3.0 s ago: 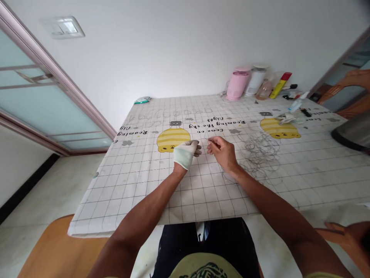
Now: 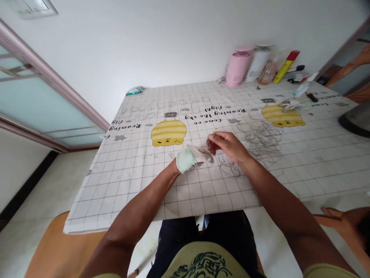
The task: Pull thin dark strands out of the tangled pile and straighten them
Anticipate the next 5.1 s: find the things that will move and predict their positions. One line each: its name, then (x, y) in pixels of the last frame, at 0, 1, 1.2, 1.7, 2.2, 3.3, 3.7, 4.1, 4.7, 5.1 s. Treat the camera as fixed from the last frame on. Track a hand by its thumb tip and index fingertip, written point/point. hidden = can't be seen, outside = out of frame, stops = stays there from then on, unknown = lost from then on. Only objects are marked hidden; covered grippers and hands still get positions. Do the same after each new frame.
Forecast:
thin dark strand: (208, 148) (205, 146) (205, 146) (206, 145) (211, 136) (204, 141) (204, 142) (204, 139) (203, 144) (202, 145)
left hand: (212, 160)/(212, 163) (207, 161)/(204, 162) (209, 163)/(205, 163) (211, 153)/(211, 158) unknown
right hand: (209, 138)/(208, 146) (204, 143)/(201, 142) (204, 143)/(201, 143) (208, 137)/(205, 144) (217, 129)/(216, 135) (207, 143)/(205, 146) (207, 145)/(204, 148) (209, 140)/(207, 142) (206, 145)/(205, 150) (205, 146)/(205, 149)

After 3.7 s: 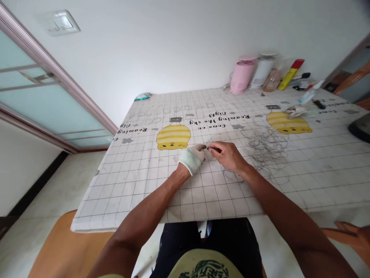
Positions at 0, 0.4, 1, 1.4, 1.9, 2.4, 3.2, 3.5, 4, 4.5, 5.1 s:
thin dark strand: (208, 147) (208, 144) (206, 148) (206, 150) (205, 143) (207, 143) (212, 138) (219, 125) (214, 112) (213, 110) hidden
left hand: (203, 150)/(208, 148) (203, 144)/(207, 146) (204, 152)/(205, 156) (204, 153)/(205, 159) (201, 148)/(205, 149) (204, 149)/(205, 144) (199, 145)/(203, 147) stops
right hand: (210, 149)/(207, 152) (213, 145)/(211, 146) (210, 150)/(209, 154) (209, 150)/(208, 153) (209, 146)/(206, 142) (213, 145)/(208, 142) (221, 139)/(216, 137) (223, 124)/(221, 126) (219, 113)/(218, 113) (218, 112)/(219, 112) (247, 142)/(246, 145)

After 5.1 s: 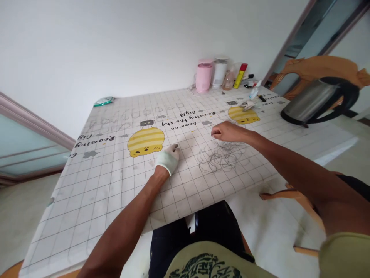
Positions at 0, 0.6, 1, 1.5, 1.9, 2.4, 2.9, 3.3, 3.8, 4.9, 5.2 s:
thin dark strand: hidden hidden hidden hidden hidden hidden hidden (201, 155) (202, 153) (187, 139) (184, 136)
tangled pile of dark strands: (223, 154) (223, 154) (223, 154) (223, 154) (225, 149) (222, 147) (220, 149) (220, 149) (222, 147) stops
left hand: (177, 149)/(178, 146) (177, 149)/(178, 146) (182, 149)/(182, 145) (192, 153)/(190, 143) (191, 152)/(192, 148) (193, 161)/(195, 152) (192, 161)/(196, 152) (190, 155)/(192, 149) (193, 158)/(197, 145) (180, 142)/(180, 137) (174, 140)/(176, 140)
right hand: (215, 136)/(215, 139) (211, 139)/(212, 142) (220, 133)/(221, 134) (210, 142)/(210, 148) (205, 168)/(201, 170) (209, 160)/(203, 159) (209, 152)/(210, 156) (213, 154)/(216, 162) (209, 156)/(212, 164) (192, 141)/(194, 143) (191, 131)/(192, 133)

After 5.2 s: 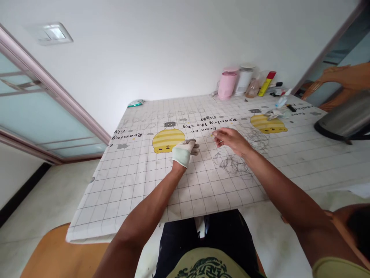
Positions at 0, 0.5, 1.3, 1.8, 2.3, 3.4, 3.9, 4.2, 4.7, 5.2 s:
thin dark strand: (205, 138) (199, 143) (200, 144) (200, 145) (206, 149) stops
left hand: (196, 141)/(197, 142) (196, 141)/(196, 142) (198, 145)/(199, 144) (198, 144)/(200, 145) (209, 155)/(209, 157) (200, 152)/(203, 152) (198, 152)/(200, 153) (195, 152)/(198, 153) (195, 152)/(198, 153) (198, 151)/(201, 154)
right hand: (214, 134)/(213, 136) (203, 141)/(204, 149) (205, 142)/(203, 148) (207, 141)/(202, 147) (208, 142)/(209, 148) (207, 150)/(204, 153) (209, 149)/(208, 153) (210, 147)/(210, 154) (210, 150)/(208, 155) (209, 149)/(208, 148)

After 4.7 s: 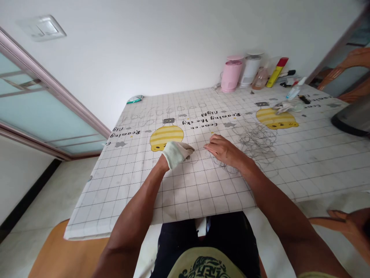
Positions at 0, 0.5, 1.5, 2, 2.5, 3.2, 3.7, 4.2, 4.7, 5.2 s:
thin dark strand: (200, 148) (202, 149) (204, 137) (203, 146) (206, 137) (210, 137) (216, 108) (214, 101) hidden hidden
left hand: (192, 151)/(195, 152) (196, 150)/(198, 152) (192, 141)/(195, 144) (196, 150)/(198, 151) (192, 139)/(193, 142) (192, 140)/(196, 143) (196, 146)/(200, 150) (197, 150)/(201, 148) (194, 144)/(198, 145) (192, 143)/(196, 142)
right hand: (207, 149)/(206, 154) (206, 148)/(205, 146) (217, 132)/(215, 132) (212, 145)/(203, 146) (217, 131)/(216, 138) (214, 135)/(216, 142) (217, 108)/(219, 112) (214, 104)/(218, 106) (221, 112)/(225, 115) (223, 151)/(227, 153)

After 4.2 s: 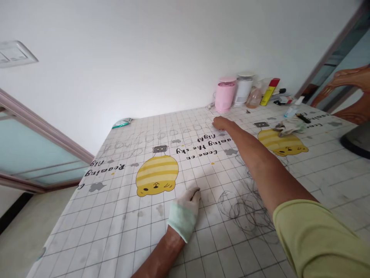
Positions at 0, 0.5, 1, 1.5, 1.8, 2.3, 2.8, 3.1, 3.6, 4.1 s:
thin dark strand: hidden hidden hidden (239, 171) (214, 178) (199, 187) (196, 189) (198, 196) (205, 213) (208, 208)
left hand: (197, 193)/(202, 189) (193, 187)/(198, 185) (191, 186)/(195, 181) (197, 191)/(203, 191) (207, 196)/(211, 192) (194, 189)/(199, 187) (189, 189)/(195, 187) (198, 199)/(203, 198) (214, 230)/(214, 231) (207, 209)/(210, 211)
right hand: (210, 126)/(215, 129) (220, 138)/(226, 141) (231, 193)/(237, 197) (240, 169)/(240, 172) (217, 173)/(215, 174) (200, 187)/(202, 192) (199, 195)/(199, 193) (202, 187)/(194, 177) (208, 194)/(206, 195) (207, 192)/(207, 197)

